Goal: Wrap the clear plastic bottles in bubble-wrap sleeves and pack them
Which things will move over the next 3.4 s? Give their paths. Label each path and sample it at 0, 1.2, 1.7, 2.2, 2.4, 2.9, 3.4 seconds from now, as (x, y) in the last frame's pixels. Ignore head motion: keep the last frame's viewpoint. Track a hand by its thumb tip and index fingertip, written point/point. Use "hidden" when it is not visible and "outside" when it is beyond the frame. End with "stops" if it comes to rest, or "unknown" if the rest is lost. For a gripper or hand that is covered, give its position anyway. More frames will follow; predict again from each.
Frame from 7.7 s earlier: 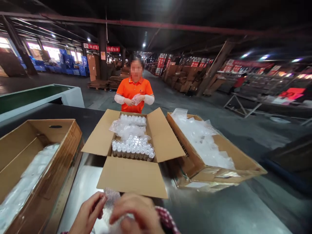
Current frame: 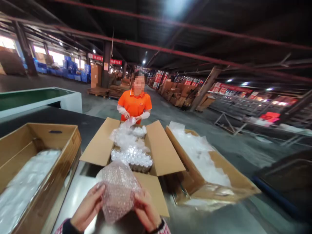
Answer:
pinkish bubble-wrap sleeve: (117, 190) (110, 210) (109, 210) (100, 205) (99, 199) (102, 196) (96, 208)
clear plastic bottle: hidden (151, 166) (151, 166) (150, 164) (148, 163) (115, 171) (97, 199)
left hand: (105, 186)/(107, 186) (114, 208)/(113, 197) (105, 201)/(105, 200) (99, 181)/(98, 180) (100, 176)/(97, 180) (99, 171)/(98, 175) (103, 174)/(99, 188)

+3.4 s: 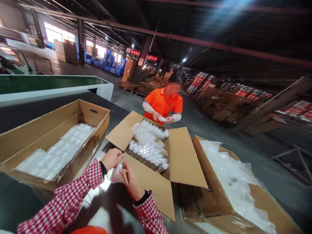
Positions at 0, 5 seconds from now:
right hand: (122, 171)/(120, 164) (135, 187)/(134, 177)

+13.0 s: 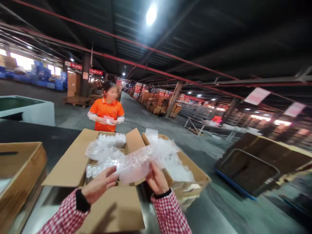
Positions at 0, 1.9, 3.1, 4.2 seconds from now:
pinkish bubble-wrap sleeve: (136, 164) (80, 207) (85, 209) outside
left hand: (116, 173)/(117, 168) (74, 189)/(70, 201) (81, 190)/(80, 199) unknown

